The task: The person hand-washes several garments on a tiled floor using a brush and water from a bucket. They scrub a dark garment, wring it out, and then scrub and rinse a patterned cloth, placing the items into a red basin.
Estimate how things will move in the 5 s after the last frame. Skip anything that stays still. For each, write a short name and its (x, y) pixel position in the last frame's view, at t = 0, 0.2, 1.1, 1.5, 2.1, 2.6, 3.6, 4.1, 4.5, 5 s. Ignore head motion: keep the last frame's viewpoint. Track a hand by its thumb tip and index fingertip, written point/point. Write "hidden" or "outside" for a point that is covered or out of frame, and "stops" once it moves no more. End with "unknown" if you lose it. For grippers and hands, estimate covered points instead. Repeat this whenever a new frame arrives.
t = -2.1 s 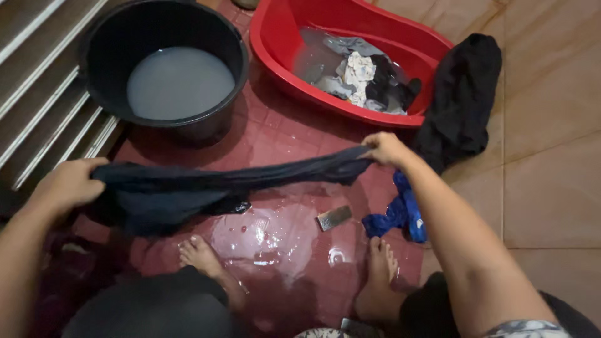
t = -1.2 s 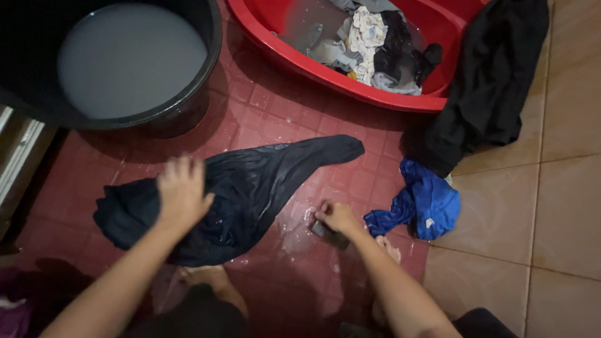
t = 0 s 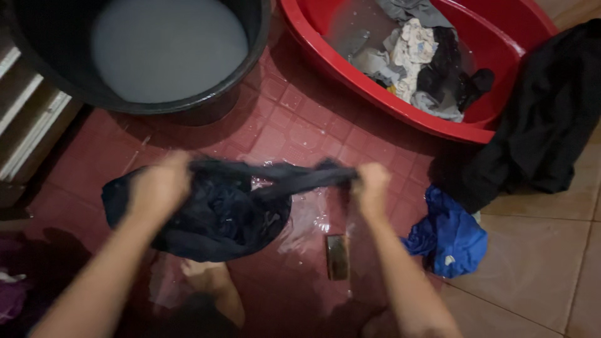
dark navy long-sleeved garment: (221, 207) (222, 206) (175, 172) (176, 176) (184, 180) (181, 170) (193, 189) (209, 195) (206, 191) (202, 188)
bright blue cloth: (451, 235) (451, 235) (451, 235) (451, 235) (451, 235) (451, 235) (451, 235) (455, 243) (403, 209) (470, 233)
left hand: (182, 167)/(184, 158) (132, 150)/(104, 135) (216, 191)/(192, 172) (181, 162)/(181, 154) (215, 217)/(220, 203) (175, 166)/(178, 163) (233, 226)/(211, 178) (269, 245)/(274, 210) (265, 246)/(274, 211) (261, 243)/(271, 207)
right hand: (355, 179)/(359, 171) (386, 196)/(393, 188) (383, 189)/(415, 188) (406, 176)/(414, 180) (402, 188)/(412, 186) (428, 166)/(428, 159) (377, 191)/(397, 176) (425, 249)/(452, 248) (375, 205)/(389, 202) (470, 226)/(491, 220)

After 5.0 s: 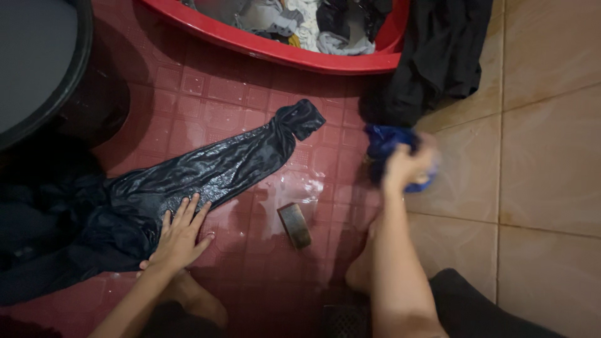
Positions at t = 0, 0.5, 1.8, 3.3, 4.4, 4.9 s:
dark navy long-sleeved garment: (122, 207) (116, 208) (86, 216) (97, 210) (89, 216) (89, 219)
wooden scrub brush: (295, 225) (295, 225) (214, 175) (171, 182) (280, 239) (280, 239)
bright blue cloth: (394, 155) (370, 157) (343, 155) stops
left hand: (212, 237)/(208, 200) (203, 239)/(203, 201) (157, 252)/(121, 204) (164, 248)/(122, 199) (74, 222)/(58, 209) (152, 243)/(140, 231)
right hand: (406, 147)/(421, 134) (395, 133)/(404, 124) (203, 179)/(202, 168) (175, 183)/(172, 177) (316, 115)/(305, 107) (275, 205)/(275, 176)

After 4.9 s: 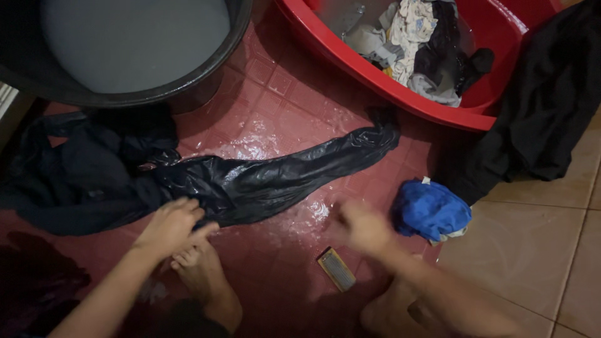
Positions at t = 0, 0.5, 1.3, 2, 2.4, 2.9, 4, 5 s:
dark navy long-sleeved garment: (164, 183) (172, 183) (168, 176) (177, 175) (180, 178) (171, 185) (233, 169) (293, 170)
wooden scrub brush: (336, 269) (351, 189) (363, 148) (338, 152) (403, 153) (367, 154) (297, 243) (297, 243)
left hand: (209, 225)/(202, 209) (207, 234)/(209, 181) (201, 219)/(205, 171) (211, 227)/(215, 167) (212, 229)/(215, 169) (213, 232)/(213, 173) (203, 204)/(164, 168) (274, 219)/(273, 211)
right hand: (335, 230)/(342, 201) (344, 188)/(352, 175) (351, 165)/(348, 150) (332, 164)/(333, 154) (384, 162)/(384, 147) (340, 169)/(343, 157) (394, 152)/(402, 144) (398, 161)/(401, 154)

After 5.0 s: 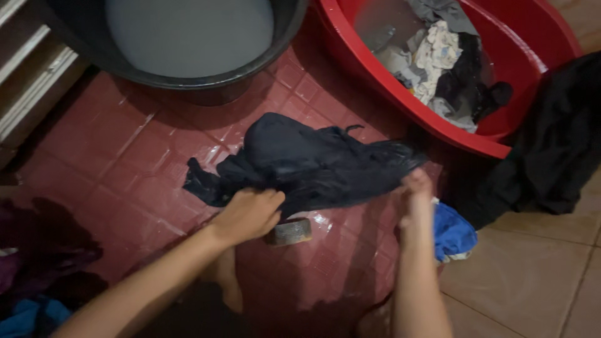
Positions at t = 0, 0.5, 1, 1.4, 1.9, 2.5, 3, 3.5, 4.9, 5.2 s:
dark navy long-sleeved garment: (300, 169) (314, 172) (326, 177) (327, 173) (322, 174) (322, 179) (338, 185) (335, 184) (340, 219) (348, 276)
left hand: (276, 213)/(277, 205) (294, 227)/(295, 203) (269, 222)/(275, 199) (265, 170)/(278, 177) (303, 229)/(297, 217) (316, 194)/(320, 188) (297, 189)/(299, 174) (318, 193)/(323, 186) (300, 128)/(324, 97) (407, 215)/(440, 190)
right hand: (401, 177)/(403, 170) (377, 212)/(365, 188) (342, 198)/(369, 187) (309, 220)/(305, 183) (372, 195)/(367, 158) (330, 202)/(334, 183) (555, 199)/(558, 187) (340, 209)/(354, 194) (462, 234)/(489, 162) (374, 240)/(368, 196)

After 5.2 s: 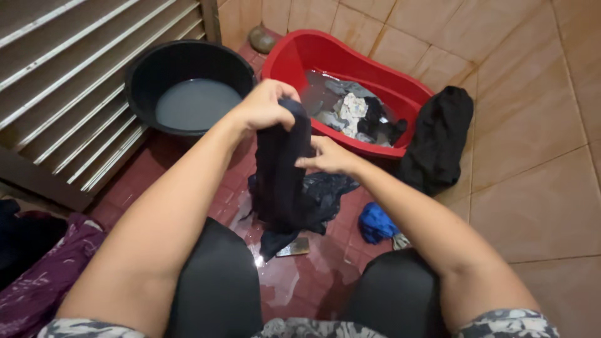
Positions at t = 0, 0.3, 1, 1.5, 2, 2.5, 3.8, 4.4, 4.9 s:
dark navy long-sleeved garment: (286, 178) (296, 170) (299, 177) (293, 166) (294, 145) (301, 157) (104, 164) (209, 178) (192, 207)
left hand: (286, 125)/(294, 113) (279, 116)/(276, 103) (296, 117)/(288, 121) (288, 79)/(280, 82) (255, 45)/(243, 55) (263, 109)/(251, 91) unknown
right hand: (298, 163)/(292, 148) (332, 136)/(339, 131) (347, 151)/(362, 137) (336, 174)/(333, 159) (387, 127)/(382, 120) (374, 100)/(397, 107) (233, 152)/(226, 143) (332, 81)/(328, 83) (347, 176)/(345, 171)

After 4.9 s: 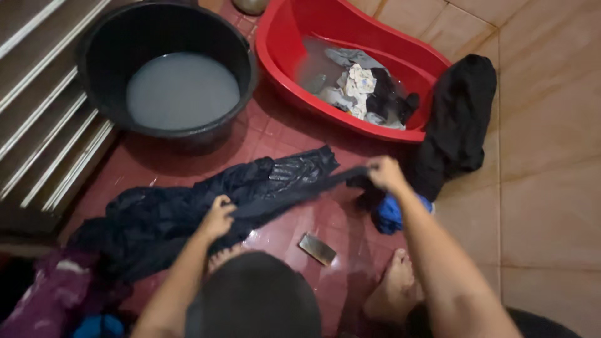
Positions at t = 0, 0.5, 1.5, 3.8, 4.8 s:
dark navy long-sleeved garment: (193, 216) (195, 179) (200, 201) (196, 202) (193, 201)
wooden scrub brush: (317, 249) (317, 249) (331, 210) (269, 196) (302, 189)
left hand: (229, 216)/(235, 205) (183, 167)/(185, 157) (216, 249)/(229, 206) (230, 229)/(235, 226) (240, 229)/(236, 232)
right hand: (368, 171)/(364, 165) (344, 199)/(349, 194) (323, 221)/(326, 206) (278, 206)/(273, 198) (288, 203)/(288, 189)

